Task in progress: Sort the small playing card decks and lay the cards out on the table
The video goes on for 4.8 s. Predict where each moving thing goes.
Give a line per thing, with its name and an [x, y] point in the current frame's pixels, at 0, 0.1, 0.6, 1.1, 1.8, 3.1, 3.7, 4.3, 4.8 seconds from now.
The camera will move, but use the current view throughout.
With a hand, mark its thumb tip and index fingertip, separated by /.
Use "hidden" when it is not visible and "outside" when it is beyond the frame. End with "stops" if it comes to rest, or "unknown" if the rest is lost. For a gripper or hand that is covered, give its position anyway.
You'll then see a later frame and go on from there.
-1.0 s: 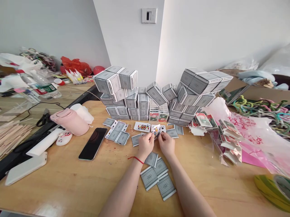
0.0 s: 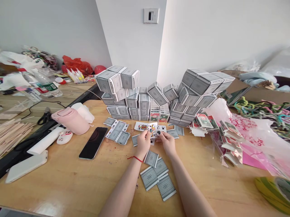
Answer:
folded face card with grey patterned back: [153, 130] [154, 130] [153, 134] [151, 134] [153, 134] [157, 138] [157, 139] [155, 140] [153, 140]
left hand: [150, 133]/[150, 139] [151, 132]/[149, 139] [157, 135]/[157, 137] [157, 135]/[156, 133] [149, 130]/[152, 129] [152, 135]/[153, 134] [151, 135]/[153, 135] [151, 135]/[155, 133] [151, 133]/[153, 130]
right hand: [160, 133]/[157, 133] [160, 133]/[158, 133] [157, 136]/[159, 138] [154, 138]/[156, 140] [156, 136]/[158, 137] [160, 135]/[160, 133] [159, 136]/[158, 134] [161, 133]/[158, 134] [159, 134]/[160, 138]

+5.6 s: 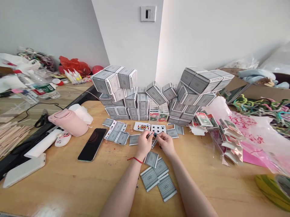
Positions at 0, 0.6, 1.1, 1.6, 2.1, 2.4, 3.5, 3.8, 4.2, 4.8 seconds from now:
folded face card with grey patterned back: [154, 140] [154, 140] [152, 139] [153, 140] [153, 131] [155, 132] [154, 136] [154, 137] [154, 138] [152, 140]
left hand: [154, 134]/[154, 136] [152, 134]/[152, 137] [150, 132]/[150, 133] [151, 133]/[152, 134] [152, 132]/[149, 128] [152, 134]/[151, 135] [149, 134]/[152, 132] [150, 134]/[153, 133] [148, 135]/[151, 134] [148, 134]/[150, 135]
right hand: [156, 136]/[158, 139] [156, 136]/[156, 139] [158, 137]/[155, 136] [157, 135]/[158, 138] [160, 133]/[159, 134] [160, 132]/[160, 129] [157, 134]/[157, 133] [157, 135]/[157, 133] [156, 136]/[156, 134] [158, 135]/[156, 136]

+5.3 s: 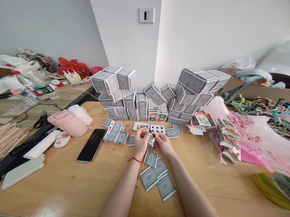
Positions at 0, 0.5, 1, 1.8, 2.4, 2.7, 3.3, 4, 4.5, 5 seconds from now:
folded face card with grey patterned back: [151, 139] [151, 137] [151, 137] [150, 138] [152, 135] stops
left hand: [150, 133]/[148, 130] [152, 134]/[150, 131] [151, 132]/[151, 132] [149, 132]/[149, 132] [151, 134]/[151, 131] [153, 135]/[155, 134] [152, 135]/[152, 130] [152, 135]/[152, 131] [150, 135]/[150, 129] [148, 133]/[149, 129]
right hand: [155, 135]/[155, 138] [154, 135]/[154, 137] [154, 136]/[155, 138] [153, 139]/[152, 137] [156, 135]/[156, 134] [159, 136]/[157, 135] [161, 134]/[159, 131] [158, 133]/[158, 129] [159, 134]/[157, 130] [159, 135]/[155, 134]

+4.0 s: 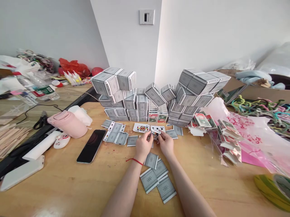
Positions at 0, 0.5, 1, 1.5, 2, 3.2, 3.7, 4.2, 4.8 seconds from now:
left hand: [152, 136]/[152, 132] [150, 136]/[150, 130] [148, 134]/[150, 130] [150, 136]/[154, 131] [150, 135]/[152, 131] [159, 143]/[158, 142] [154, 143]/[154, 143] [152, 143]/[152, 144] [153, 144]/[152, 145]
right hand: [158, 134]/[158, 130] [159, 135]/[158, 131] [159, 136]/[155, 135] [157, 137]/[155, 137] [156, 136]/[156, 138] [159, 134]/[160, 131] [160, 134]/[159, 131] [156, 136]/[156, 131] [156, 137]/[155, 131]

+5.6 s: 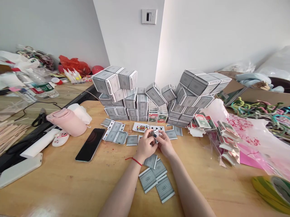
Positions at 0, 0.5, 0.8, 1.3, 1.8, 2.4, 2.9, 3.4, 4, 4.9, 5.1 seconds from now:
left hand: [155, 143]/[154, 146] [154, 137]/[155, 140] [154, 135]/[154, 137] [157, 139]/[153, 132] [159, 143]/[157, 131] [160, 144]/[158, 132] [154, 139]/[153, 128] [152, 139]/[154, 129] stops
right hand: [157, 136]/[157, 131] [158, 136]/[161, 129] [156, 138]/[160, 129] [162, 133]/[162, 126] [164, 135]/[161, 125] [164, 137]/[161, 126] [161, 134]/[156, 131] [160, 134]/[155, 133] [159, 134]/[157, 133] [156, 137]/[156, 131] [156, 137]/[156, 131]

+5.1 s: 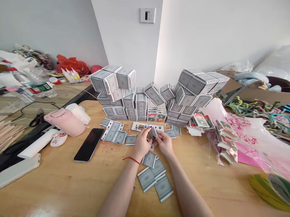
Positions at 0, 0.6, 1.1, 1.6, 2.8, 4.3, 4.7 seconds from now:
folded face card with grey patterned back: [153, 133] [153, 134] [152, 138] [151, 138] [158, 130] [162, 134] [157, 140]
black number playing card: [153, 146] hidden hidden hidden hidden [148, 141] [148, 139]
left hand: [150, 139]/[152, 128] [151, 140]/[153, 128] [152, 135]/[151, 136] [152, 135]/[150, 142] [154, 140]/[153, 139] [145, 132]/[146, 136] [144, 132]/[146, 134]
right hand: [155, 137]/[155, 131] [156, 135]/[155, 134] [155, 134]/[154, 140] [156, 133]/[156, 143] [164, 133]/[168, 127] [170, 131]/[165, 133] [160, 135]/[159, 132]

